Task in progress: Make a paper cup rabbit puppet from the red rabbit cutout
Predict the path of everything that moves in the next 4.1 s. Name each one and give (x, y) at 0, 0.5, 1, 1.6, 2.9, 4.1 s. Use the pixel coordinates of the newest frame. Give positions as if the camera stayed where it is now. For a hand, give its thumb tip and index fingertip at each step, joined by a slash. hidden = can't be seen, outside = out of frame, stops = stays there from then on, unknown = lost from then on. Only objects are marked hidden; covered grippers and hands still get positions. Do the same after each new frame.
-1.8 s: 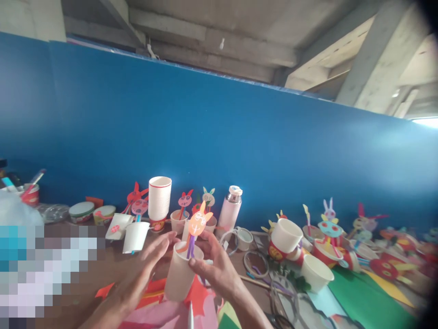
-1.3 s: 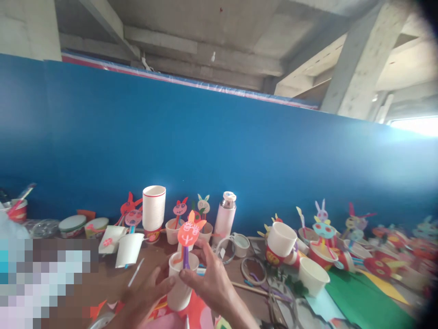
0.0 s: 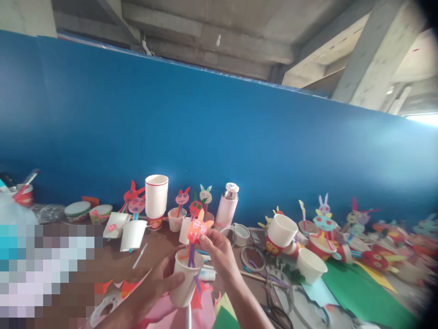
paper cup puppet with red rabbit cutout: (188, 268) (190, 270) (189, 274) (188, 277) (176, 290) (173, 291)
left hand: (185, 272)/(189, 248) (189, 273)/(193, 254) (189, 277)/(191, 254) (185, 262)/(192, 257) (188, 267)/(184, 273) (185, 257)/(181, 268)
right hand: (200, 233)/(197, 238) (204, 235)/(205, 243) (201, 240)/(200, 241) (196, 243)/(194, 247) (186, 252)/(187, 256) (189, 244)/(189, 254)

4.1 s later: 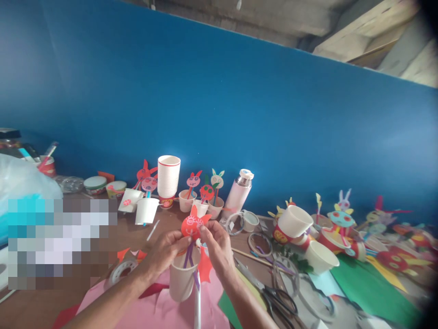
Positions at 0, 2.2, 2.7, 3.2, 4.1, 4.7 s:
paper cup puppet with red rabbit cutout: (185, 265) (166, 292) (170, 298) (183, 288) (180, 272) (177, 275)
right hand: (201, 225)/(200, 234) (186, 247)/(185, 241) (183, 270)/(178, 258) (189, 255)/(190, 249) (193, 235)/(192, 234) (204, 232)/(194, 229)

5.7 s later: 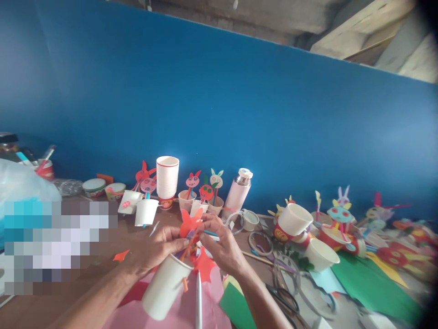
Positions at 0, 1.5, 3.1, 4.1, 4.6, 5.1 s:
paper cup puppet with red rabbit cutout: (173, 273) (176, 278) (184, 269) (181, 266) (180, 267) (179, 273)
left hand: (195, 240)/(196, 247) (194, 244)/(188, 253) (197, 235)/(197, 239) (195, 232)/(194, 239) (196, 232)/(193, 239) (199, 238)/(197, 243)
right hand: (202, 235)/(197, 236) (197, 246)/(190, 247) (200, 228)/(209, 228) (211, 220)/(212, 228) (201, 231)/(207, 239) (192, 238)/(201, 247)

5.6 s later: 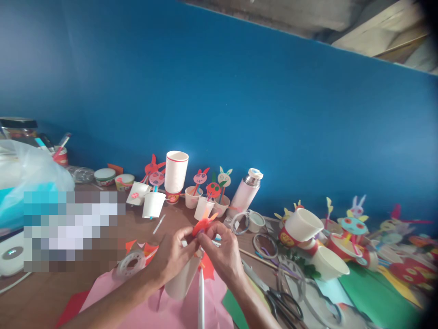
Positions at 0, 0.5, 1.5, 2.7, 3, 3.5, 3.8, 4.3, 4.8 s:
left hand: (206, 238)/(204, 240) (204, 235)/(204, 240) (204, 234)/(203, 245) (200, 238)/(200, 250) (201, 236)/(201, 246) (201, 230)/(199, 232) (203, 231)/(200, 234) (206, 234)/(205, 239) (205, 236)/(204, 242)
right hand: (203, 234)/(210, 244) (203, 233)/(208, 243) (204, 235)/(208, 245) (204, 235)/(209, 247) (203, 233)/(208, 245) (206, 231)/(202, 238) (207, 232)/(207, 242) stops

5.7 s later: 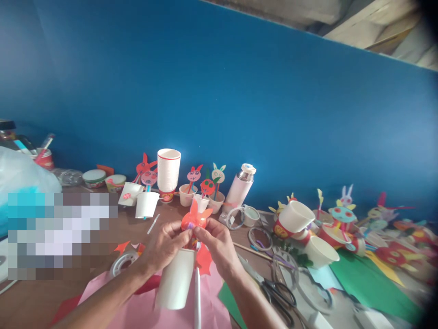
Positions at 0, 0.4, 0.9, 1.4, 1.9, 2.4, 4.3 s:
right hand: (195, 227)/(192, 229) (199, 230)/(195, 235) (202, 229)/(196, 233) (203, 229)/(198, 238) (199, 232)/(195, 236) (201, 226)/(201, 237) (197, 225)/(194, 226)

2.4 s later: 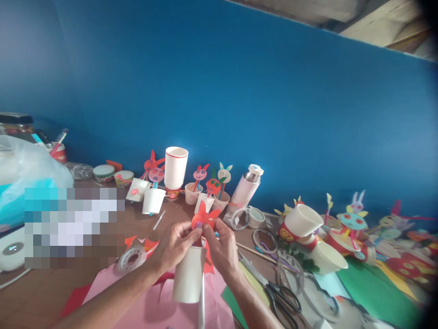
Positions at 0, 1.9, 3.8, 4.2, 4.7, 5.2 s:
paper cup puppet with red rabbit cutout: (192, 261) (190, 260) (188, 261) (186, 261) (187, 259) (183, 257)
right hand: (207, 224)/(207, 236) (203, 223)/(200, 225) (202, 226)/(199, 225) (200, 224)/(197, 227) (203, 225)/(198, 225) (207, 221)/(200, 231)

